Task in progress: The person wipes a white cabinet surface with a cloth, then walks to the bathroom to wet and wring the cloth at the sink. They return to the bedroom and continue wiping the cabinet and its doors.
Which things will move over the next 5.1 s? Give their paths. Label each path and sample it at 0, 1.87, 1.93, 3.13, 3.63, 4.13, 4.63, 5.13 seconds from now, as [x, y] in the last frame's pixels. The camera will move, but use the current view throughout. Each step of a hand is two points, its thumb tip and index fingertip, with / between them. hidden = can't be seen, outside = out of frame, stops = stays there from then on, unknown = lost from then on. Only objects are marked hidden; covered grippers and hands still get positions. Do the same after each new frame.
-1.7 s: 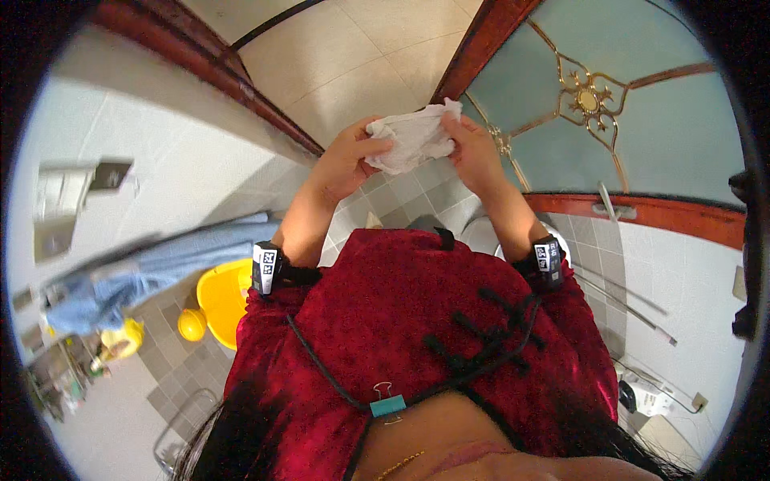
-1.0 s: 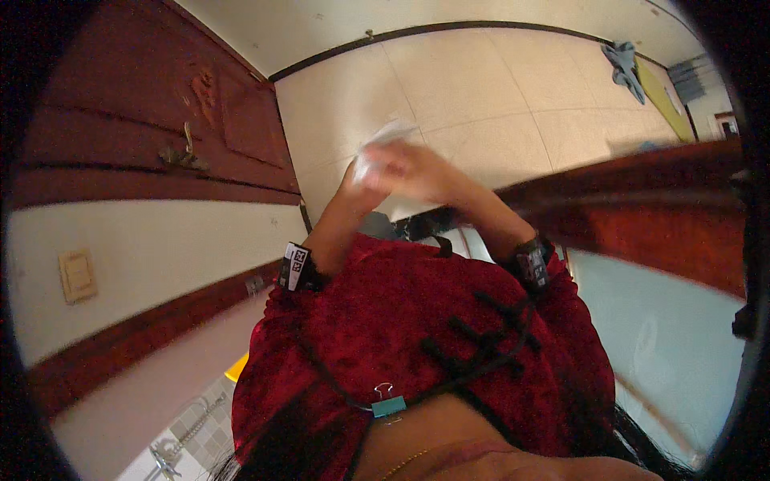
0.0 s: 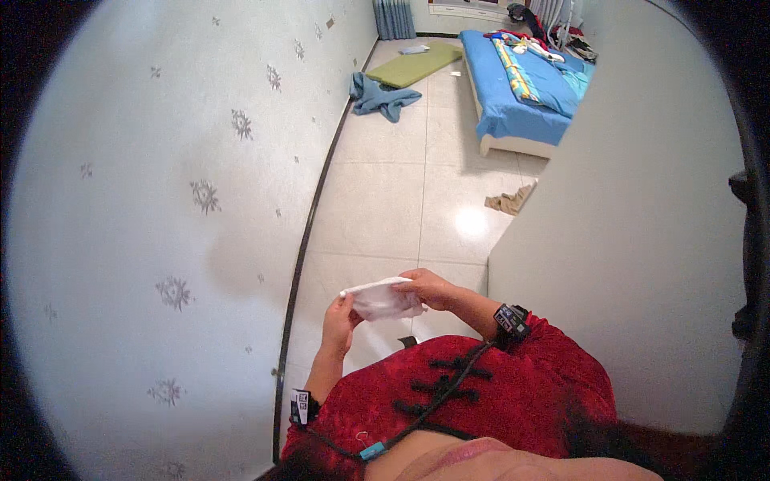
white cloth: [383, 299] [493, 107] [500, 107] [496, 50] [482, 32] [493, 30] [496, 23] [475, 21]
left hand: [349, 295]/[360, 293] [472, 88]/[479, 96] [469, 88]/[474, 95] [435, 61]/[433, 63] [432, 64]/[429, 67] [446, 31]/[444, 32] stops
right hand: [392, 288]/[391, 293] [500, 103]/[490, 100] [506, 103]/[497, 100] [499, 48]/[494, 48] [479, 33]/[478, 32] [492, 29]/[491, 30] [498, 21]/[497, 21] [478, 21]/[479, 21]

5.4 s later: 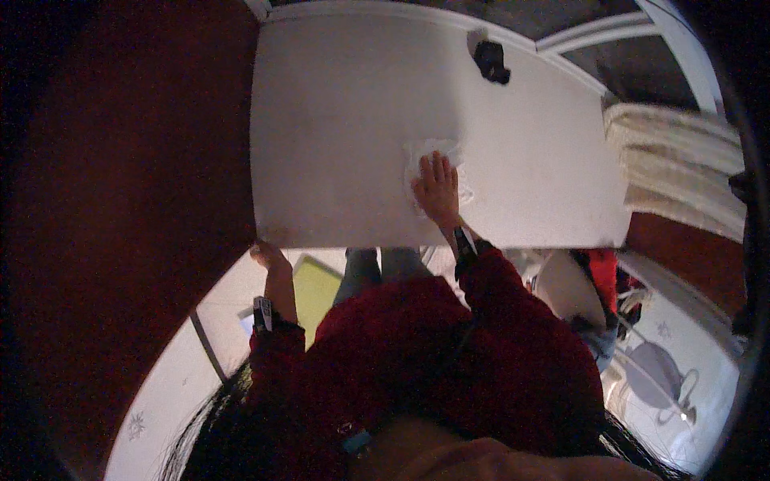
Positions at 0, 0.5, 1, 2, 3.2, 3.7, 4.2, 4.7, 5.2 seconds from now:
white cloth: [438, 172] [461, 46] [280, 45] [338, 27] [331, 289] [408, 118] [395, 35] [379, 87] [336, 217]
left hand: [274, 243]/[257, 237] [266, 237]/[255, 257] [262, 244]/[259, 268] [274, 244]/[263, 269] [292, 318]/[297, 319] [303, 203]/[279, 199] [307, 203]/[279, 199] [306, 204]/[279, 199] [293, 210]/[272, 206]
right hand: [417, 174]/[426, 153] [446, 36]/[472, 38] [261, 64]/[264, 46] [323, 29]/[329, 23] [311, 283]/[314, 280] [402, 119]/[405, 113] [377, 42]/[386, 33] [371, 104]/[363, 88] [347, 232]/[329, 219]

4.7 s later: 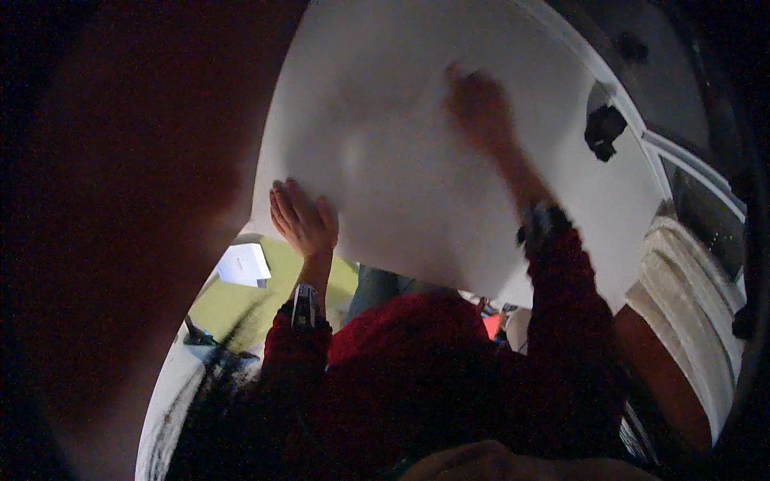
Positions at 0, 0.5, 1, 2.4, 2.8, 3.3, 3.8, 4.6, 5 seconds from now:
white cloth: [469, 90] [350, 220] [529, 161] [525, 308] [577, 296] [579, 284] [594, 160] [624, 142] [637, 242]
small black figurine: [604, 131] [604, 131] hidden hidden [618, 126] [479, 47] [445, 69] stops
left hand: [321, 197]/[289, 181] [304, 200]/[278, 183] [285, 200]/[260, 187] [604, 147]/[625, 123] [608, 158]/[628, 135] [491, 84]/[495, 59] [482, 173]/[468, 141] [474, 171]/[471, 142] [459, 166]/[461, 139]
right hand: [449, 106]/[448, 80] [357, 241]/[342, 220] [511, 163]/[523, 163] [514, 315]/[525, 305] [566, 305]/[578, 298] [559, 277]/[576, 273] [569, 156]/[587, 145] [614, 141]/[623, 128] [631, 236]/[641, 235]

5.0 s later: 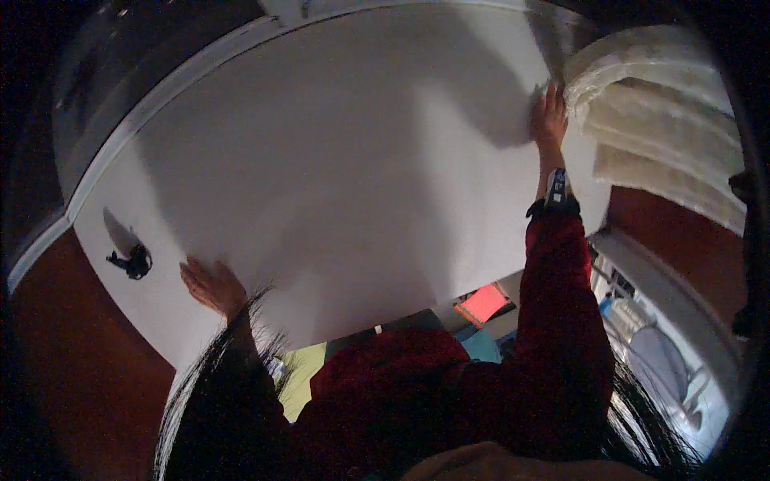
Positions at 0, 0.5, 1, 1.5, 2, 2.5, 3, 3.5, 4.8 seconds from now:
white cloth: [553, 99] [554, 206] [320, 229] [582, 179] [494, 161] hidden hidden hidden [557, 188]
cream lace curtain: [662, 120] [662, 120] [662, 120] [662, 120] [662, 120] [668, 138] [661, 134] [653, 179] [530, 83]
left hand: [217, 261]/[191, 257] [215, 255]/[189, 253] [213, 250]/[186, 248] [401, 139]/[380, 114] [404, 142]/[381, 118] [414, 153]/[392, 125] [416, 154]/[397, 124] [398, 146]/[374, 122] [401, 141]/[387, 117]
right hand: [538, 100]/[552, 85] [540, 202]/[545, 194] [317, 251]/[302, 228] [572, 175]/[582, 169] [484, 178]/[492, 149] [561, 63]/[571, 47] [570, 49]/[580, 38] [573, 133]/[582, 123] [545, 202]/[551, 185]

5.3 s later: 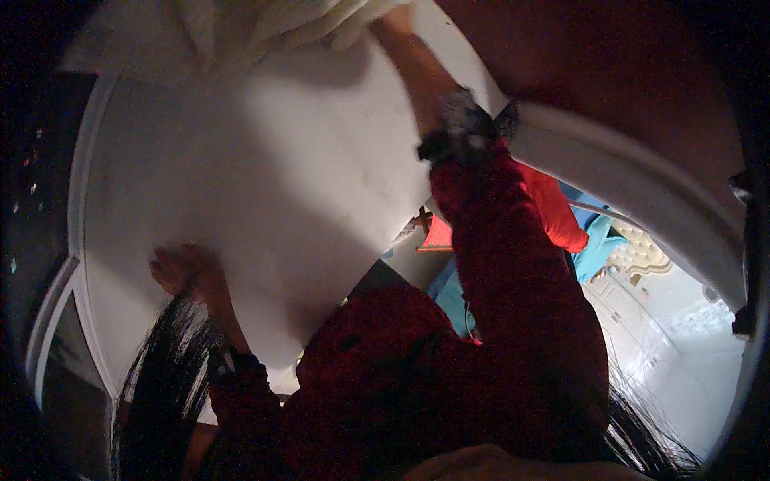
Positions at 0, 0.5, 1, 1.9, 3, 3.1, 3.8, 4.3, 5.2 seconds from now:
white cloth: [415, 61] [447, 11] [461, 87] [346, 152] [493, 97] [490, 95] [376, 187] [365, 207] [361, 265]
cream lace curtain: [241, 30] [208, 458] stops
left hand: [181, 246]/[166, 247] [175, 249]/[151, 252] [193, 241]/[163, 241] [185, 242]/[158, 245] [178, 239]/[152, 248] [178, 239]/[152, 247] [305, 303]/[310, 295] [317, 325]/[319, 317] [294, 338]/[295, 332]
right hand: [390, 12]/outside [412, 22]/outside [461, 94]/[460, 76] [337, 159]/[331, 146] [487, 102]/[487, 89] [486, 99]/[488, 87] [377, 197]/[368, 179] [376, 213]/[352, 203] [368, 266]/[360, 260]

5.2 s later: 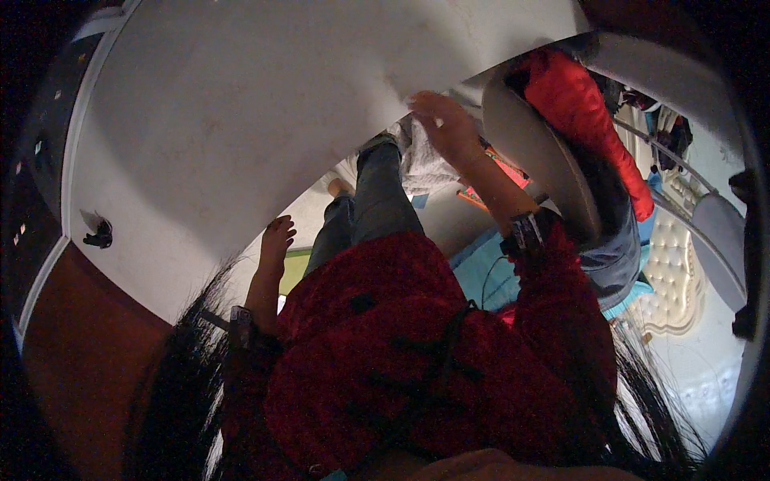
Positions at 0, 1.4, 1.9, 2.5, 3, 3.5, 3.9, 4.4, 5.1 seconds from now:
white cloth: [416, 106] [496, 55] [270, 212] [490, 2] outside [203, 52] [233, 135] [166, 212] [168, 248]
left hand: [286, 219]/[291, 218] [276, 245]/[279, 240] [271, 262]/[274, 258] [281, 250]/[284, 247] [307, 236]/[308, 233] [329, 252]/[333, 249] [328, 271]/[332, 267] [338, 321]/[342, 315] [352, 314]/[355, 308]
right hand: [424, 111]/[417, 97] [484, 59]/[482, 45] [286, 223]/[269, 216] outside [364, 16]/[360, 10] [208, 59]/[205, 51] [248, 141]/[230, 145] [175, 219]/[169, 213] [174, 250]/[162, 250]

